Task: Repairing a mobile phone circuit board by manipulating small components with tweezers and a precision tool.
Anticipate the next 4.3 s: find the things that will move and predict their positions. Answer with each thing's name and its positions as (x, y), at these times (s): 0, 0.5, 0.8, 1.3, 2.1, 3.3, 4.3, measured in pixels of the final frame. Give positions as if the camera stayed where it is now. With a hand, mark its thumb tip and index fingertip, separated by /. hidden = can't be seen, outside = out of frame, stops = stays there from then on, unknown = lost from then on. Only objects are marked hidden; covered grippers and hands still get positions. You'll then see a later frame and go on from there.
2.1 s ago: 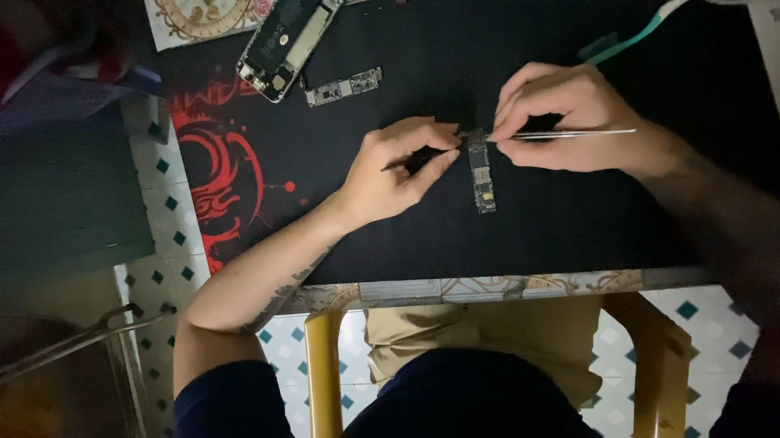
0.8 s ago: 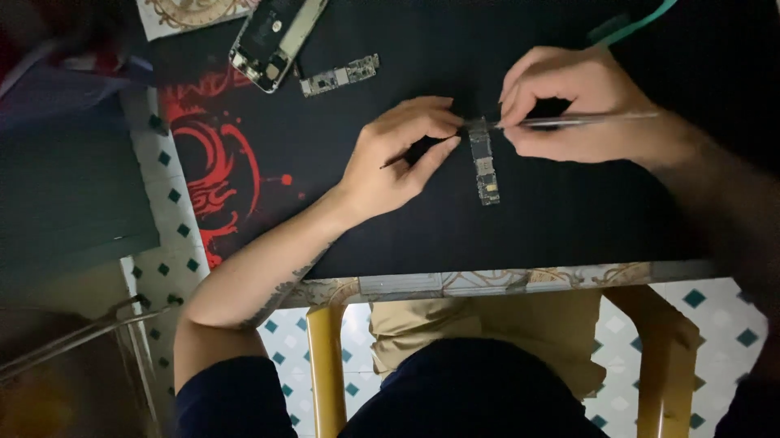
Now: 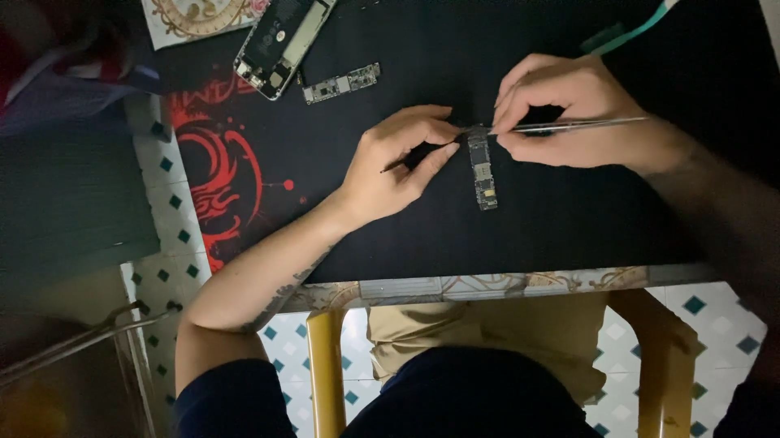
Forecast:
right hand: (500, 138)/(500, 132) (501, 139)/(499, 132) (503, 140)/(502, 134) (504, 140)/(506, 136) (499, 152)/(502, 145) (502, 152)/(503, 147) (505, 158)/(508, 155)

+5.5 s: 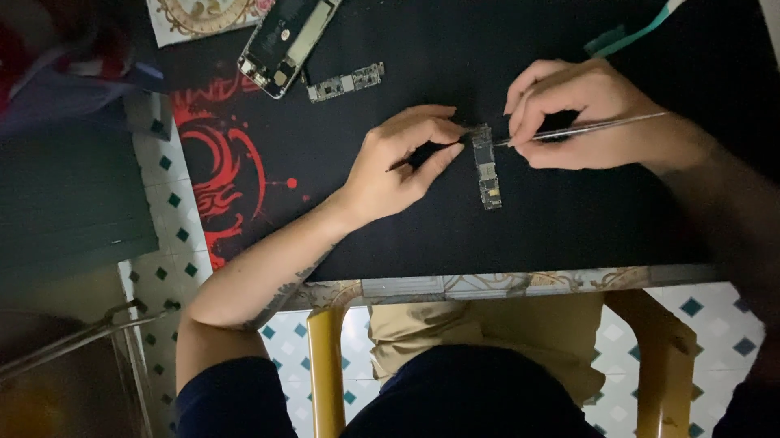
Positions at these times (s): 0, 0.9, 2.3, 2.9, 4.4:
silver precision knife with perforated handle: (581, 128) (581, 130) (582, 126) (570, 117) (575, 134)
right hand: (513, 152)/(523, 149) (514, 148)/(524, 149) (506, 152)/(514, 146) (504, 150)/(507, 141) (504, 151)/(511, 151)

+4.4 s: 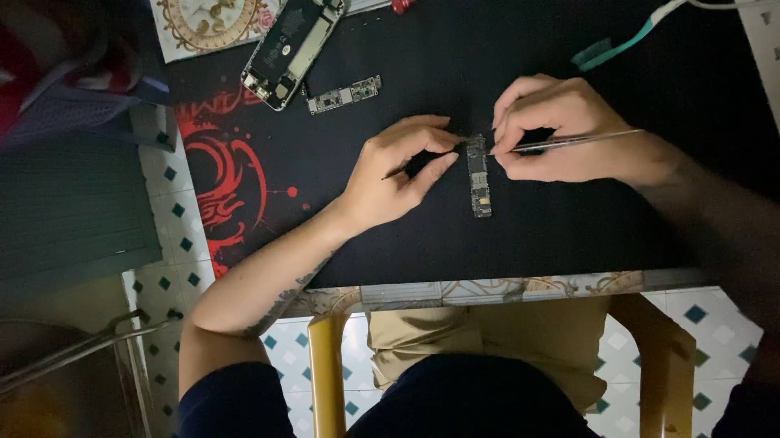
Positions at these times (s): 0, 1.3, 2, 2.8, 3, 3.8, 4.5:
silver precision knife with perforated handle: (565, 141) (576, 133) (574, 138) (576, 124) (579, 119) (562, 122) (560, 129)
black tweezers: (423, 158) (424, 158) (429, 175) stops
left hand: (454, 159)/(453, 154) (454, 158)/(450, 154) (465, 180)/(462, 171) (467, 182)/(464, 175) (467, 185)/(464, 178) (466, 181)/(461, 172) (464, 178)/(461, 171)
right hand: (497, 158)/(504, 158) (503, 155)/(513, 152) (509, 166)/(515, 163) (508, 153)/(512, 152) (506, 158)/(510, 150) (492, 140)/(492, 129) (495, 145)/(491, 133)

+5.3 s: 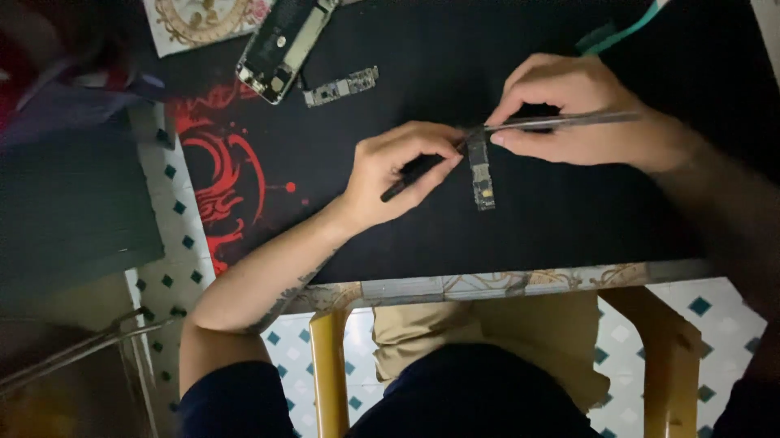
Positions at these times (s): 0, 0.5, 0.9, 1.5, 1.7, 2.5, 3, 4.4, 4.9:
silver precision knife with perforated handle: (561, 120) (560, 122) (559, 121) (562, 122) (561, 121) (560, 123) (561, 129) (566, 160) (563, 162)
black tweezers: (423, 168) (429, 164) (422, 164) (418, 147) (418, 150) (420, 156) (412, 163) (426, 182) (425, 182)
left hand: (454, 161)/(457, 159) (457, 158)/(465, 145) (454, 158)/(458, 156) (445, 142)/(453, 128) (449, 154)/(450, 136) (454, 160)/(450, 147) (453, 157)/(446, 154) (464, 181)/(457, 188) (464, 181)/(458, 187)
right hand: (498, 134)/(494, 123) (500, 140)/(494, 125) (499, 139)/(492, 121) (501, 138)/(493, 123) (500, 139)/(493, 124) (500, 140)/(492, 124) (498, 140)/(492, 128) (510, 183)/(519, 183) (507, 183)/(518, 182)

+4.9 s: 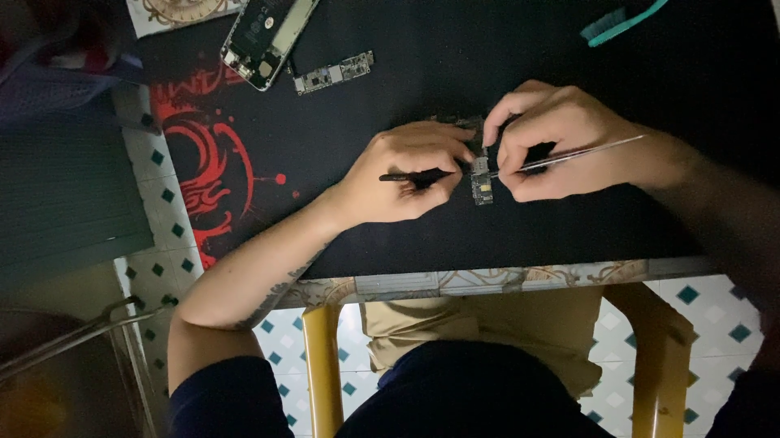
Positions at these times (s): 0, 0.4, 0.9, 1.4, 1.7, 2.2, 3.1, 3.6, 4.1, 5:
silver precision knife with perforated handle: (567, 156) (565, 155) (567, 150) (568, 147) (569, 143) (571, 140) (569, 140) (569, 141) (576, 136) (576, 127)
left hand: (462, 175)/(456, 181) (463, 175)/(456, 181) (465, 177)/(459, 181) (464, 175)/(457, 182) (463, 174)/(456, 181) (464, 175)/(455, 181) (465, 177)/(455, 183) (465, 179)/(456, 184) (475, 184)/(473, 183) (473, 183)/(472, 183)

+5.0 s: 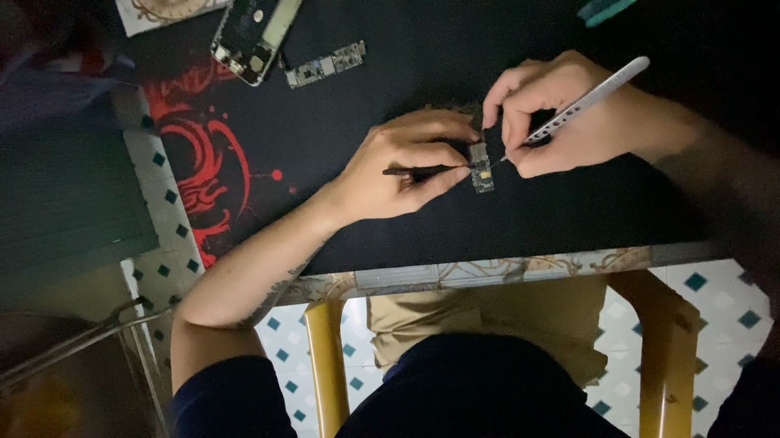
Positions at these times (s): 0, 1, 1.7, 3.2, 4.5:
narrow phone circuit board with yellow patch: (479, 150) (479, 150) (479, 150) (479, 150) (447, 140)
silver precision knife with perforated handle: (573, 111) (567, 109) (570, 126) (566, 126) (514, 134)
black tweezers: (429, 169) (426, 170) (423, 172) (420, 172) (362, 100)
left hand: (468, 172)/(467, 171) (465, 173)/(464, 172) (464, 181)/(458, 180) (461, 182)/(450, 184) (391, 86)/(402, 85)
right hand: (512, 159)/(523, 151) (511, 158)/(520, 150) (501, 168)/(515, 162) (504, 165)/(515, 157) (488, 121)/(474, 130)

